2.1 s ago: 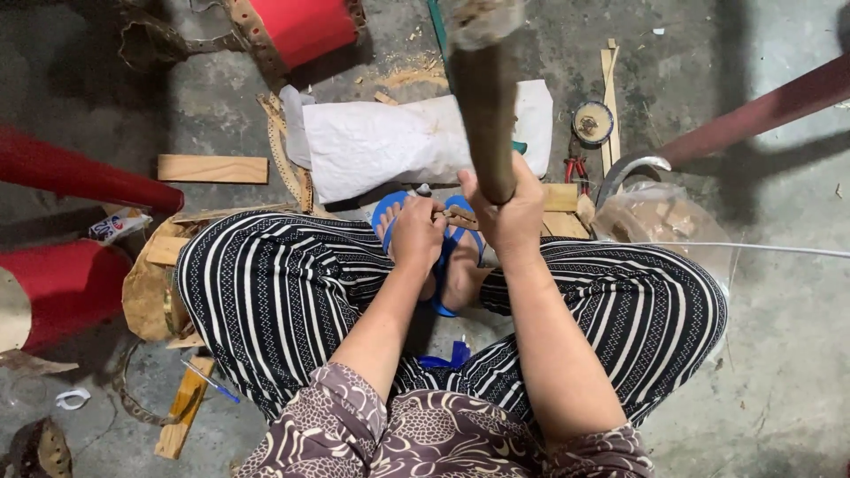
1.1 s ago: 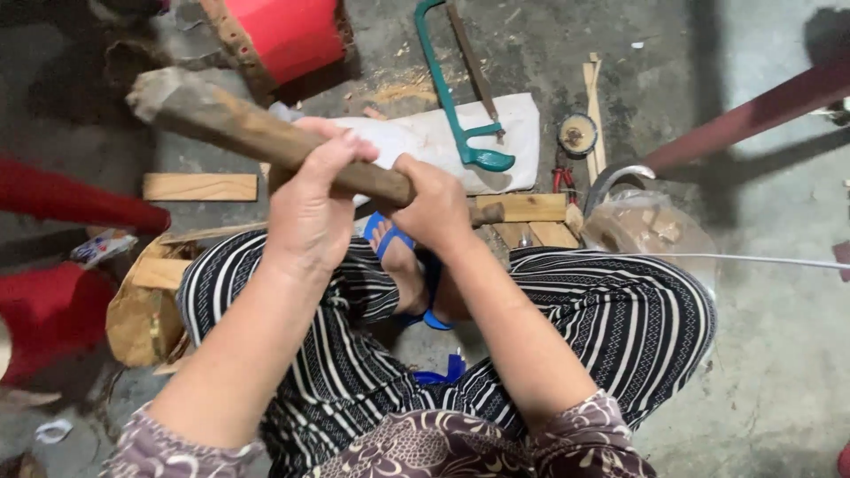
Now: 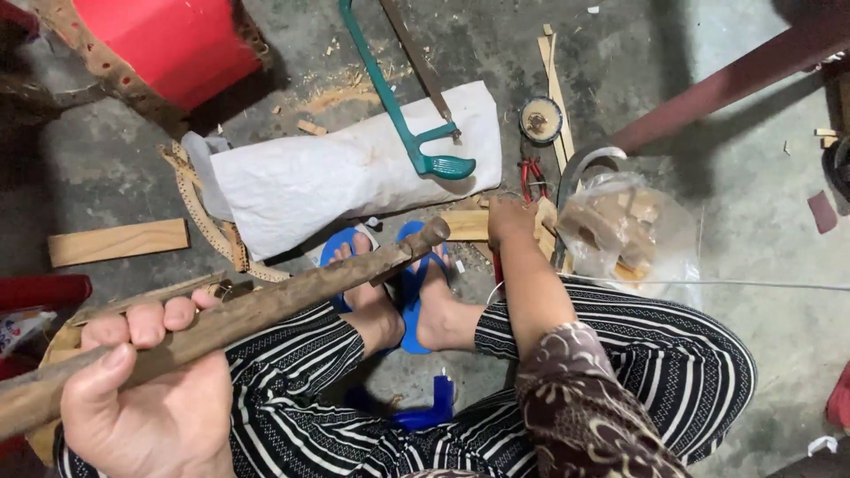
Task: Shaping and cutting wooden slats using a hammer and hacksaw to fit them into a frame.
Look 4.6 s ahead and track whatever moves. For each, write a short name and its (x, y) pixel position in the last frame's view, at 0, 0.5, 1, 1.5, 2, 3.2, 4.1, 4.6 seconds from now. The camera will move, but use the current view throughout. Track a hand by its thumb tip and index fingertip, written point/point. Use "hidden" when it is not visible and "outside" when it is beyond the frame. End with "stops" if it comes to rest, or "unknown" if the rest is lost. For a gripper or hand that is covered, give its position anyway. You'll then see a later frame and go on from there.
claw hammer with long wooden handle: (239, 316) (208, 332) (178, 349) (180, 382) (268, 327) (353, 335) (661, 204) (611, 232)
thick yellowish wooden block: (475, 224) (467, 244) (427, 272) (424, 271) (436, 280) (426, 359) (416, 370) (409, 241)
left hand: (114, 354)/(121, 350) (121, 355)/(105, 348) (117, 354)/(94, 352) (135, 385)/(112, 388) (326, 303)/(294, 321) (456, 400)/(418, 378) (632, 367)/(586, 201) (411, 257)/(414, 244)
right hand: (498, 227)/(497, 210) (464, 262)/(489, 220) (441, 273)/(454, 234) (435, 275)/(446, 235) (467, 277)/(473, 239) (401, 288)/(407, 263) (486, 258)/(502, 253) (563, 223)/(568, 232)

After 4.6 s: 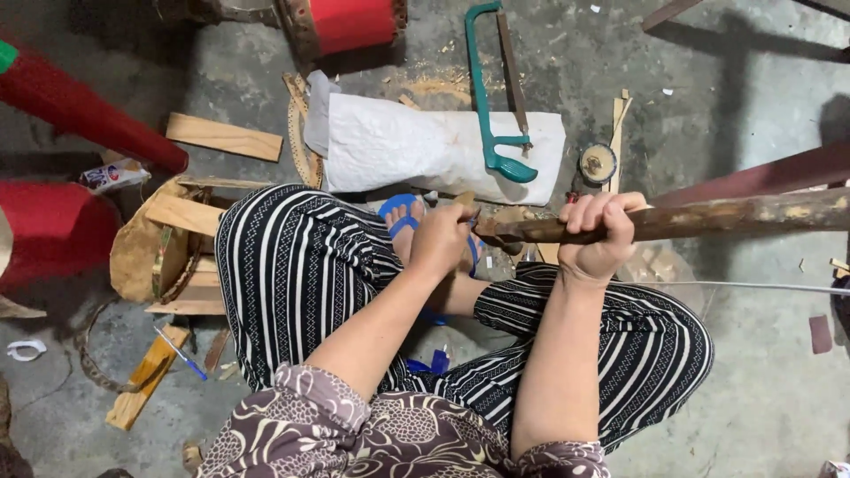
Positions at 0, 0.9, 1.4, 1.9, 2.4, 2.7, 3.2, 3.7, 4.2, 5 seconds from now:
claw hammer with long wooden handle: (651, 222) (833, 101) outside (840, 187) (803, 93) (704, 58) (588, 129) (506, 143) stops
thick yellowish wooden block: (465, 210) (462, 228) stops
thin tan wooden slat: hidden hidden (469, 183) (469, 183) (469, 183) (469, 183) (435, 204) (247, 102) (169, 239) (207, 206)
wooden drum frame with hoops and slats: (175, 246) (175, 246) (175, 246) (175, 246) (175, 246) (175, 246) (175, 246) (175, 246) (175, 246) (226, 230)
left hand: (463, 222)/(468, 214) (491, 234)/(500, 236) (550, 184)/(539, 187) (565, 133)/(571, 125) (389, 193)/(412, 223) (425, 219)/(438, 235) (443, 201)/(433, 201) (253, 119)/(246, 113) (155, 245)/(160, 237) (194, 208)/(198, 205)
right hand: (616, 204)/(616, 215) (709, 103)/(731, 112) (771, 185)/(797, 186) (738, 229)/(766, 226) (712, 104)/(723, 104) (653, 68)/(664, 79) (563, 158)/(579, 133) (532, 204)/(538, 172) (466, 231)/(436, 179) (436, 233)/(418, 198)

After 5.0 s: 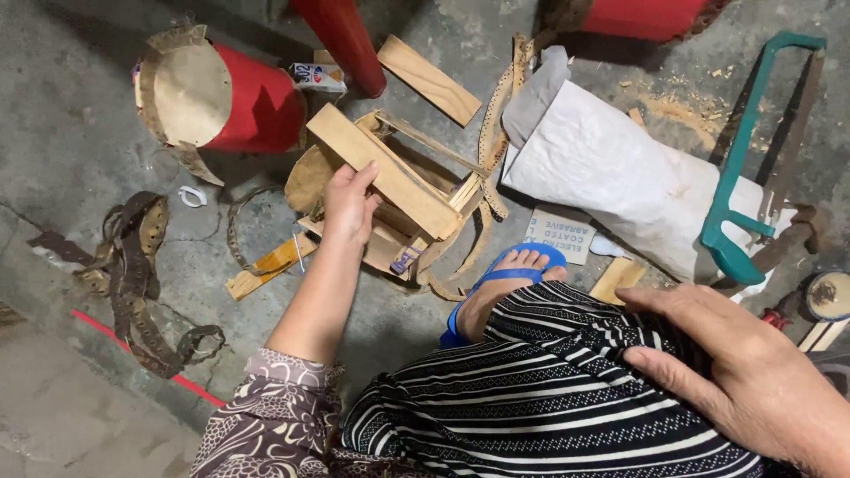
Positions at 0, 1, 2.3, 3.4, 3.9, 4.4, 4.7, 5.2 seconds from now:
thin tan wooden slat: (384, 171) (404, 187) (396, 208) (411, 232) (406, 258) (400, 255) (405, 258) (404, 262)
wooden drum frame with hoops and slats: (388, 199) (390, 199) (401, 203) (420, 216) (418, 240) (418, 237) (418, 238) (413, 241)
left hand: (372, 167)/(374, 164) (383, 179)/(393, 185) (374, 174)/(391, 165) (394, 177)/(426, 174) (395, 207)/(418, 202) (397, 198)/(418, 202) (398, 202)/(419, 210) (401, 210)/(424, 217)
right hand: (639, 358)/(632, 297) (643, 360)/(638, 303) (639, 358)/(635, 302) (628, 347)/(634, 301) (510, 195)/(498, 165) (503, 205)/(497, 177) (463, 181)/(423, 171) (425, 186)/(431, 195)

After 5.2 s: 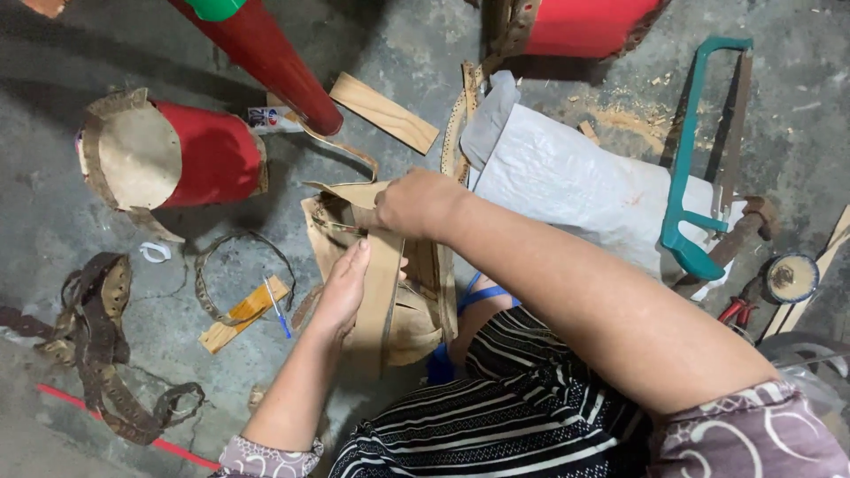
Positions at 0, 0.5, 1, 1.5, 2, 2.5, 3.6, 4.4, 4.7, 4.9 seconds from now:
green hacksaw: (704, 153) (704, 153) (704, 153) (704, 153) (704, 153) (704, 153) (704, 153) (721, 135) (730, 145) (685, 188)
thin tan wooden slat: (376, 295) (374, 271) (357, 238) (363, 247) (369, 256) (344, 268) (573, 204) (560, 172) (563, 175) (563, 180)
wooden drum frame with hoops and slats: (381, 275) (382, 268) (375, 235) (377, 228) (375, 235) (351, 219) stops
left hand: (368, 242)/(392, 245) (362, 219)/(378, 224) (320, 198)/(345, 195) (314, 209)/(351, 203) (318, 219)/(342, 210) (264, 258)/(313, 223) (692, 215)/(652, 227) (627, 170)/(620, 166) (631, 177)/(627, 175) (629, 174)/(624, 174)
right hand: (388, 215)/(396, 223) (431, 193)/(398, 177) (539, 356)/(521, 314) (423, 333)/(432, 304) (432, 317)/(437, 312) (453, 336)/(444, 330) (682, 235)/(669, 223) (680, 230)/(713, 195) (716, 271)/(725, 262) (672, 312)/(663, 314)

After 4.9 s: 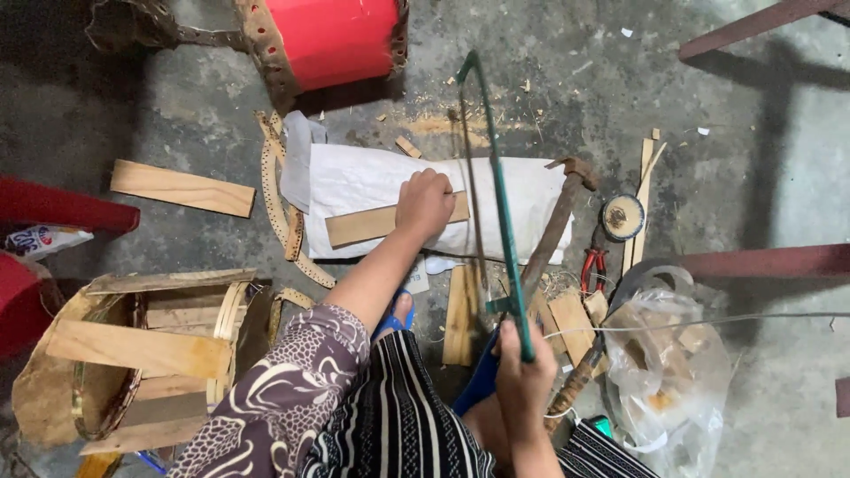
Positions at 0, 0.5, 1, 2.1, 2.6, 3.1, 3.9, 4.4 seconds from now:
green hacksaw: (490, 202) (472, 232) (473, 237) (467, 211) (460, 186) (463, 166) (467, 234) (469, 189)
left hand: (449, 196)/(446, 196) (449, 197)/(449, 191) (451, 211)/(452, 186) stops
right hand: (505, 329)/(498, 334) (494, 360)/(501, 338) (488, 363)/(495, 342) (466, 336)/(470, 320) (461, 305)/(465, 282) (462, 278)/(465, 262) (459, 358)/(468, 353) (471, 305)/(462, 306)

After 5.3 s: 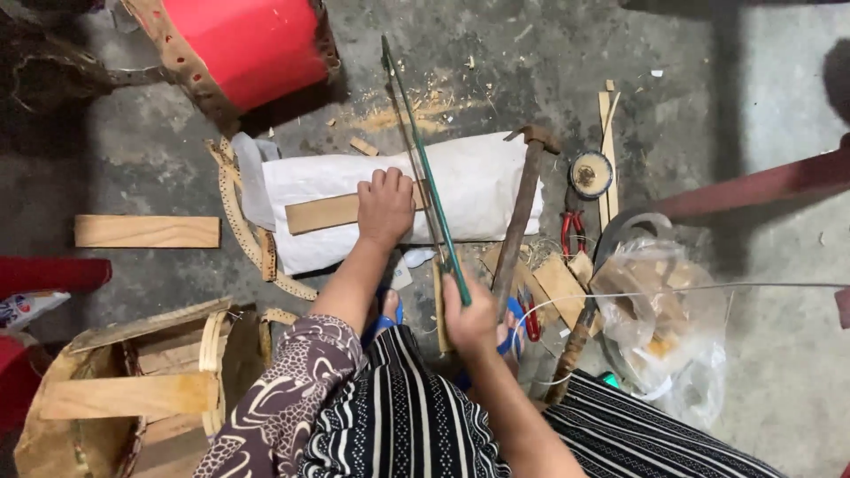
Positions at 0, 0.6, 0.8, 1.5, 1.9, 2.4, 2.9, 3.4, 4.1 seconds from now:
green hacksaw: (422, 170) (440, 199) (438, 217) (442, 222) (432, 161) (421, 127) (435, 172) (432, 199) (413, 157)
right hand: (436, 280)/(443, 266) (454, 305)/(463, 293) (458, 329)/(468, 311) (454, 340)/(459, 338) (447, 266)/(441, 280) (436, 234)/(431, 251) (459, 283)/(453, 296) (452, 315)/(446, 311) (429, 257)/(426, 254)

